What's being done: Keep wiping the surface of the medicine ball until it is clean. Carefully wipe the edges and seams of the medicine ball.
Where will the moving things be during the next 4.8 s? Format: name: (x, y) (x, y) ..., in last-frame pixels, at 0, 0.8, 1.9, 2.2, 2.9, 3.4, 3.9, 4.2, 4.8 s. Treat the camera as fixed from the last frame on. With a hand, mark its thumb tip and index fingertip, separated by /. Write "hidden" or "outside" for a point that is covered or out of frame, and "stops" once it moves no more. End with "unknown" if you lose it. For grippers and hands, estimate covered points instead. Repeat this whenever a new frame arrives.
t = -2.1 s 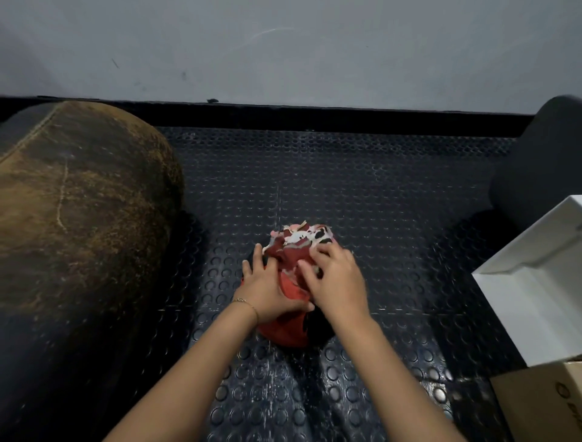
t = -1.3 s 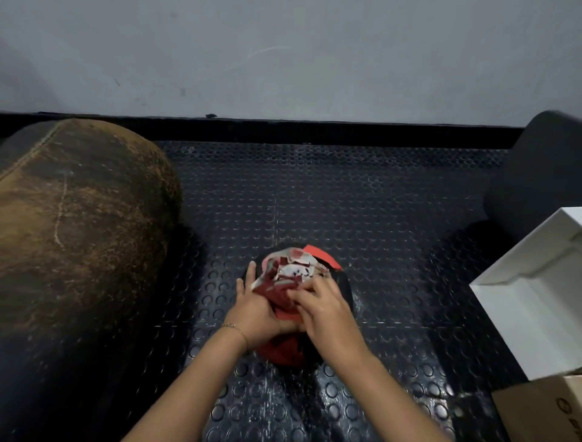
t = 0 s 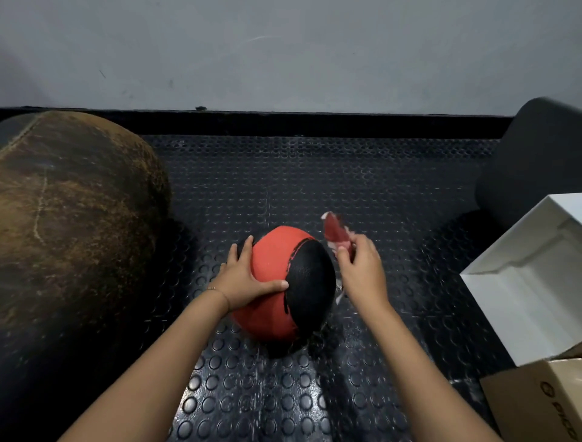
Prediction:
red and black medicine ball: (282, 284) (300, 308) (237, 326) (244, 316) (288, 297) (330, 315) (300, 304) (301, 330) (302, 328)
red and white patterned cloth: (336, 237) (336, 249) (286, 303) (312, 348) (352, 335) (390, 383) (303, 393) (345, 401) (346, 307)
left hand: (290, 287)/(251, 233) (315, 309)/(297, 241) (240, 286)/(218, 260) (252, 262)/(222, 253) (253, 245)/(239, 255) (311, 257)/(291, 260) (313, 306)/(292, 243) (306, 384)/(312, 289) (291, 382)/(302, 287)
right hand: (343, 243)/(343, 238) (357, 254)/(339, 234) (298, 315)/(286, 288) (309, 339)/(302, 349) (297, 293)/(320, 244) (357, 346)/(372, 304) (299, 383)/(337, 322) (350, 394)/(349, 354) (305, 268)/(299, 265)

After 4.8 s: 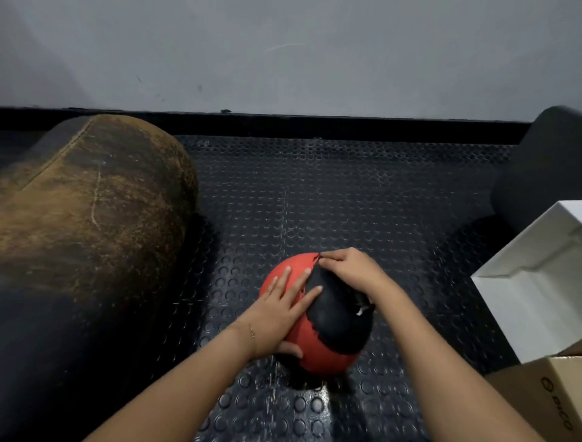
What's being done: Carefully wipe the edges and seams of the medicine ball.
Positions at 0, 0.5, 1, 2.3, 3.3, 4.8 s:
red and black medicine ball: (316, 313) (317, 316) (299, 341) (300, 342) (293, 291) (294, 276)
red and white patterned cloth: (357, 296) (339, 251) (345, 279) (334, 275) (354, 304) (324, 242)
left hand: (305, 359)/(318, 276) (332, 317)/(308, 244) (317, 344)/(289, 270) (310, 351)/(299, 270) (307, 260)/(280, 233) (314, 248)/(293, 221)
right hand: (320, 260)/(315, 257) (339, 255)/(338, 256) (342, 288)/(339, 287) (334, 277)/(331, 283) (350, 303)/(344, 313) (336, 253)/(329, 237)

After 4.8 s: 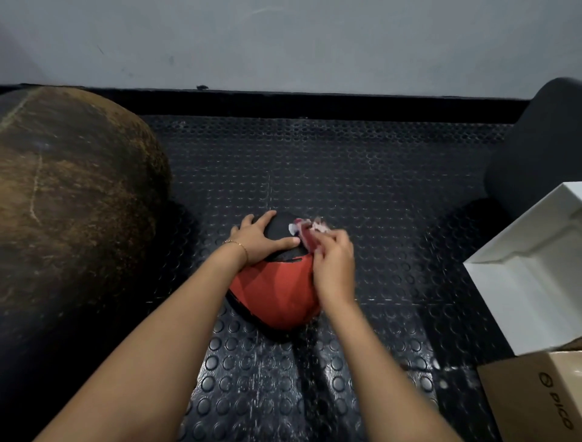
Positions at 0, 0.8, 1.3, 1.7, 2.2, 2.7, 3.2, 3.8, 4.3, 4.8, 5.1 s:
red and black medicine ball: (276, 272) (280, 264) (278, 264) (276, 265) (280, 266) (276, 268) (275, 267) (268, 273) (264, 272) (265, 269) (260, 267)
red and white patterned cloth: (309, 233) (312, 294) (312, 324) (307, 298) (330, 290) (310, 224) (302, 237) (291, 220) (295, 257) (303, 300) (293, 246)
left hand: (298, 240)/(274, 209) (291, 223)/(256, 208) (286, 221)/(251, 208) (285, 221)/(249, 208) (290, 225)/(261, 207) (288, 228)/(261, 208) (284, 228)/(259, 209) (264, 223)/(252, 200) (277, 233)/(260, 204) (276, 229)/(260, 204) (272, 227)/(258, 205)
right hand: (322, 245)/(314, 227) (316, 324)/(306, 290) (315, 340)/(310, 308) (302, 327)/(302, 288) (329, 310)/(329, 281) (307, 221)/(309, 239) (307, 249)/(300, 240) (292, 219)/(290, 221) (300, 263)/(294, 249) (306, 315)/(296, 299) (291, 273)/(282, 257)

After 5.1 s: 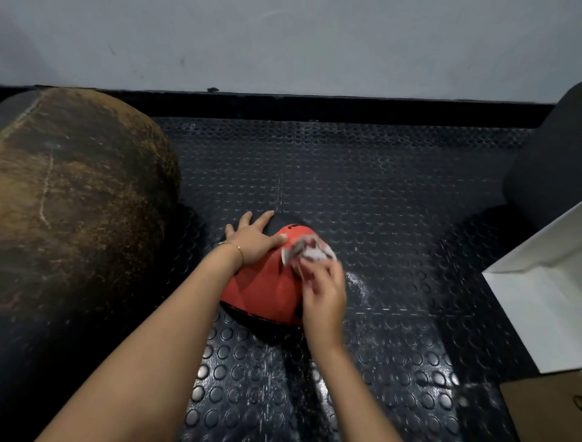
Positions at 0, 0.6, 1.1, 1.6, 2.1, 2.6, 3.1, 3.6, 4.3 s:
red and black medicine ball: (272, 273) (279, 271) (350, 291) (319, 300) (332, 300) (347, 303) (349, 306) (353, 303) (338, 296)
red and white patterned cloth: (307, 253) (310, 317) (386, 342) (373, 255) (384, 268) (343, 268) (347, 271) (331, 275) (367, 221)
left hand: (286, 233)/(271, 209) (307, 237)/(271, 203) (382, 272)/(334, 225) (325, 315)/(278, 247) (346, 315)/(285, 253) (358, 305)/(309, 249) (364, 316)/(308, 252) (356, 306)/(317, 257) (343, 288)/(310, 229)
right hand: (305, 281)/(296, 264) (330, 283)/(307, 286) (408, 288)/(388, 286) (371, 267)/(366, 251) (377, 286)/(375, 267) (349, 301)/(337, 285) (357, 294)/(340, 275) (350, 307)/(331, 291) (372, 238)/(361, 227)

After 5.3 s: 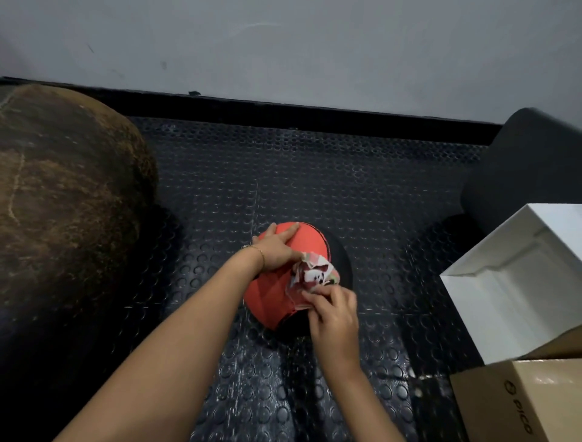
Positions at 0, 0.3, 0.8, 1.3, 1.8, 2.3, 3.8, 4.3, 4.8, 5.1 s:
red and black medicine ball: (297, 278) (291, 274) (291, 275) (282, 277) (273, 279) (265, 279) (259, 303) (254, 327) (250, 325) (259, 315)
red and white patterned cloth: (313, 277) (326, 239) (337, 239) (373, 258) (334, 248) (320, 240) (287, 244) (295, 300) (287, 295) (312, 269)
left hand: (303, 254)/(296, 220) (300, 246)/(287, 216) (295, 240)/(298, 212) (295, 260)/(282, 221) (276, 262)/(270, 225) (265, 260)/(253, 230) (262, 292)/(255, 238) (275, 338)/(267, 256) (269, 333)/(260, 254) (278, 309)/(264, 246)
right hand: (313, 305)/(303, 296) (327, 257)/(318, 247) (334, 264)/(328, 248) (361, 275)/(358, 262) (324, 275)/(323, 254) (316, 261)/(313, 243) (300, 250)/(286, 242) (288, 320)/(288, 306) (283, 322)/(278, 303) (321, 278)/(315, 278)

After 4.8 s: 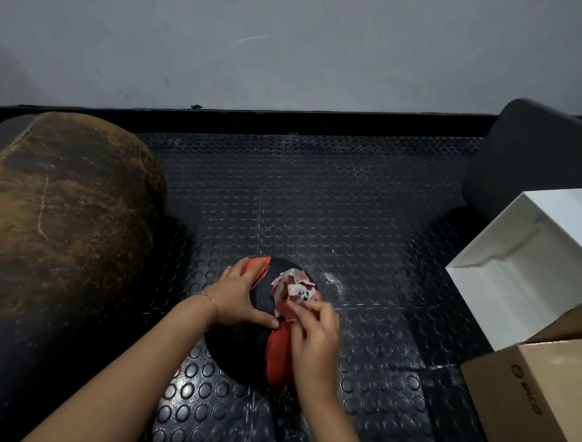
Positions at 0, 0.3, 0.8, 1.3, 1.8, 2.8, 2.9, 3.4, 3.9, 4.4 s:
red and black medicine ball: (262, 322) (270, 313) (268, 316) (272, 304) (320, 296) (284, 306) (289, 304) (290, 303) (291, 304) (286, 308)
red and white patterned cloth: (295, 292) (318, 267) (313, 266) (308, 352) (379, 265) (303, 260) (301, 247) (276, 247) (273, 255) (318, 256)
left hand: (279, 328)/(267, 255) (287, 306)/(271, 247) (283, 313)/(270, 251) (290, 273)/(255, 240) (311, 281)/(291, 261) (287, 322)/(262, 255) (292, 314)/(262, 251) (293, 323)/(259, 255) (291, 322)/(260, 260) (274, 324)/(255, 254)
right hand: (292, 317)/(287, 300) (327, 275)/(321, 275) (319, 269)/(314, 273) (329, 300)/(300, 307) (373, 263)/(377, 270) (306, 265)/(303, 251) (307, 247)/(303, 240) (277, 254)/(272, 251) (273, 265)/(269, 267) (327, 257)/(322, 275)

